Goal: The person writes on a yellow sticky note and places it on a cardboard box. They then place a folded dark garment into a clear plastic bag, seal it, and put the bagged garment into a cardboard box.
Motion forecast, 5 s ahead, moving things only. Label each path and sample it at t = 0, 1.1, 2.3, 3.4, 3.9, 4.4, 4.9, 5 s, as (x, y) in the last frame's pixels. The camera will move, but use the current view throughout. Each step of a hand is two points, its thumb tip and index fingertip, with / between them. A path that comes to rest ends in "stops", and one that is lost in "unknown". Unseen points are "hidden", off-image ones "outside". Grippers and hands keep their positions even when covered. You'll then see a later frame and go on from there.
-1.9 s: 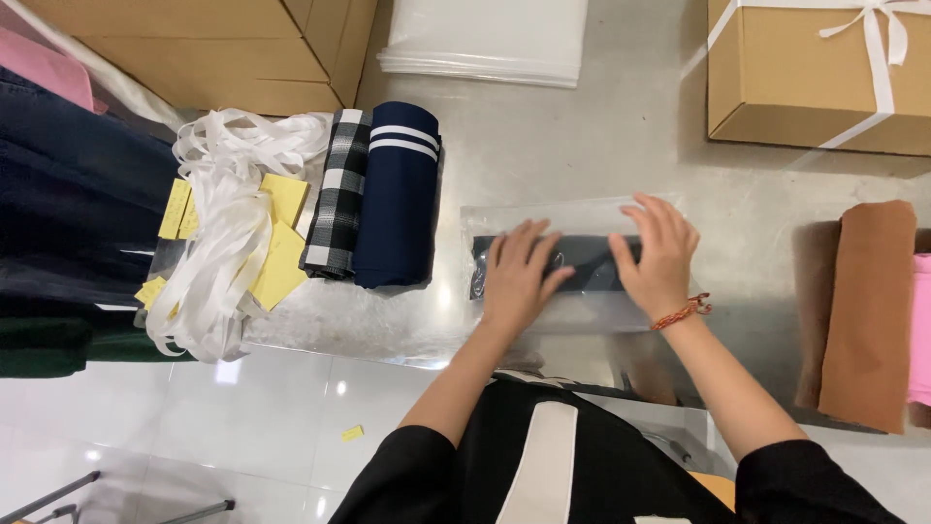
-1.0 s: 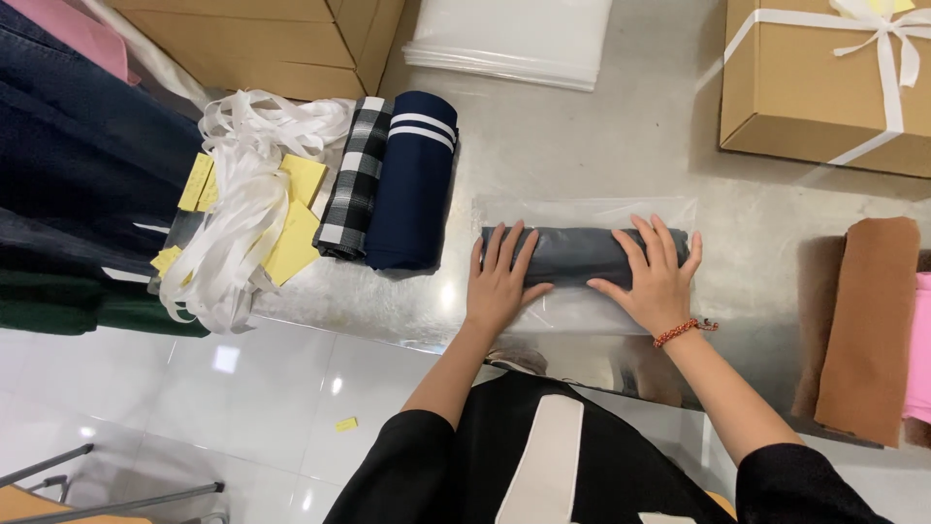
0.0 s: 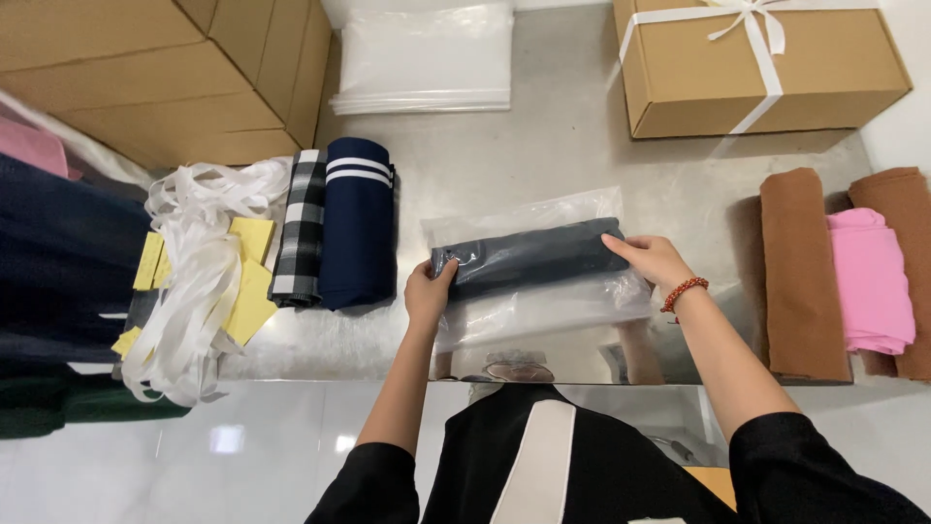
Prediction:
dark garment in clear plastic bag: (529, 261) (619, 268) stops
plain cardboard box with hinged lid: hidden hidden outside outside (490, 73) (496, 120) (500, 133) (496, 130)
left hand: (460, 259)/(435, 262) (468, 245)/(456, 238) outside (56, 55)/(83, 9) (435, 161)/(444, 166) (455, 192)/(465, 201) (451, 193)/(469, 208) (438, 195)/(462, 193)
right hand: (597, 236)/(621, 245) (600, 236)/(604, 218) outside outside (594, 183)/(637, 102) (598, 182)/(611, 126) (631, 193)/(610, 172) (636, 178)/(622, 166)

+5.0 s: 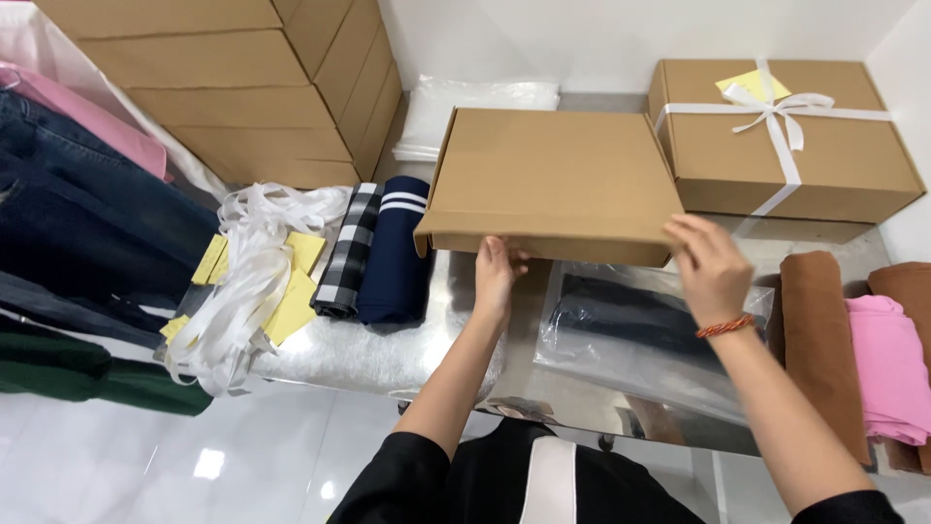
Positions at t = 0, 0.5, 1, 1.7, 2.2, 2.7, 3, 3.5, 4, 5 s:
dark garment in clear plastic bag: (647, 323) (647, 323) (647, 323) (647, 323) (647, 323) (656, 330) (656, 329) (675, 352) (684, 247) (548, 201)
plain cardboard box with hinged lid: (550, 182) (555, 163) (551, 175) (551, 113) (545, 139) stops
left hand: (490, 232)/(510, 235) (534, 232)/(525, 192) (525, 235)/(519, 225) (525, 248)/(525, 237) (523, 263)/(524, 244) (557, 302)/(556, 288) (571, 299)/(548, 296) (589, 332)/(582, 333) (573, 233)/(571, 233) (485, 195)/(467, 184)
right hand: (677, 239)/(665, 226) (686, 147)/(689, 149) (717, 80)/(722, 86) outside (625, 155)/(629, 130) (758, 346)/(772, 339) (774, 319)/(771, 335) (777, 352)/(782, 378) (804, 254)/(800, 251) (622, 160)/(635, 151)

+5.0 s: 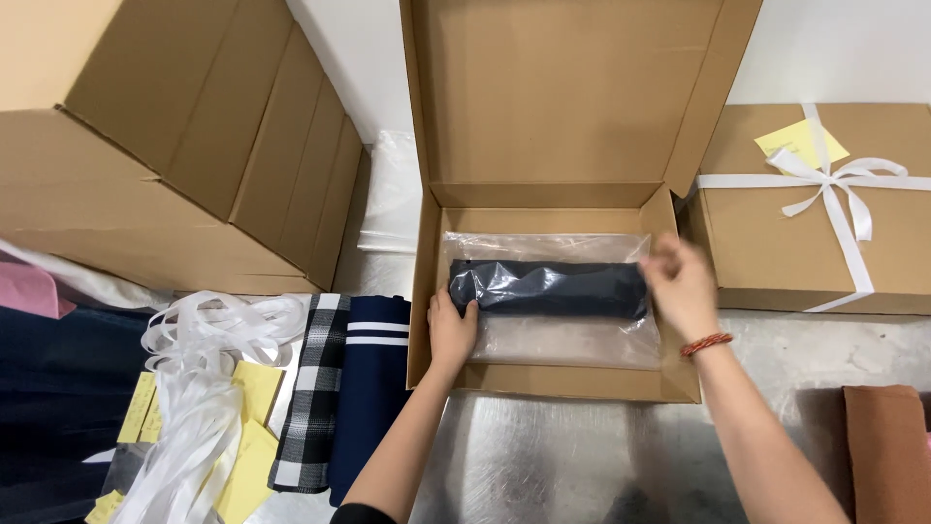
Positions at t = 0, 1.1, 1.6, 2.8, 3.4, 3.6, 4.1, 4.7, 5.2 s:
plain cardboard box with hinged lid: (556, 218) (566, 254) (570, 336) (554, 321) (555, 310) (559, 308) (631, 378) (667, 461) (660, 405)
left hand: (473, 301)/(448, 282) (452, 370)/(445, 345) (458, 432)/(453, 409) (427, 389)/(404, 361) (426, 350)/(413, 334) (430, 341)/(417, 324) (392, 483)/(428, 409) outside/(405, 484) (402, 488)/(370, 369)
right hand: (641, 262)/(656, 246) (749, 193)/(753, 165) (749, 354)/(746, 347) (705, 428)/(695, 379) (685, 321)/(677, 305) (683, 324)/(676, 304) (835, 382)/(823, 390) (892, 470)/(837, 435) outside/(913, 370)

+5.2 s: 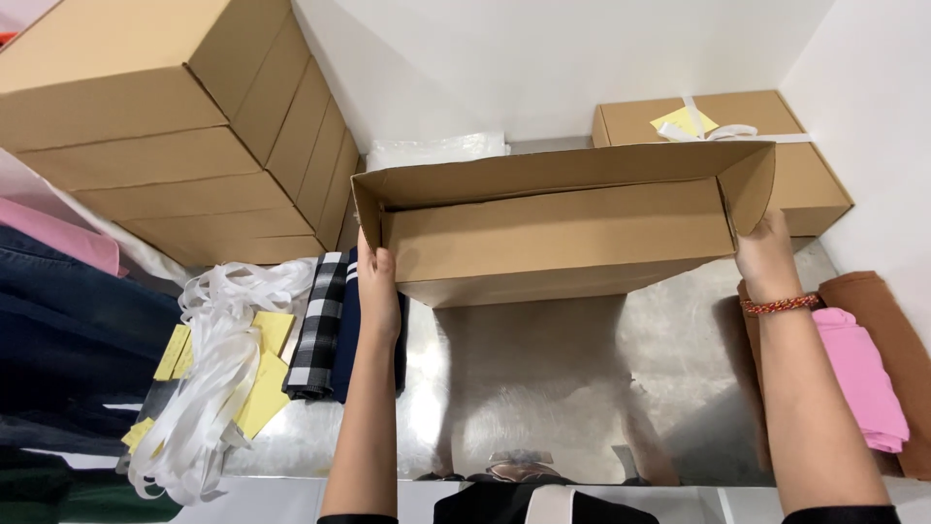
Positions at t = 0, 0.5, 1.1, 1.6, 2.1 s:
plain cardboard box with hinged lid: (556, 226) (554, 216) (555, 231) (562, 263) (565, 318)
left hand: (386, 234)/(367, 202) (353, 243)/(375, 184) (407, 228)/(387, 202) (384, 281)/(377, 251) (389, 342)/(414, 315)
right hand: (740, 193)/(711, 192) (800, 166)/(724, 130) (702, 212)/(710, 176) (731, 255)/(741, 201) (728, 329)/(734, 291)

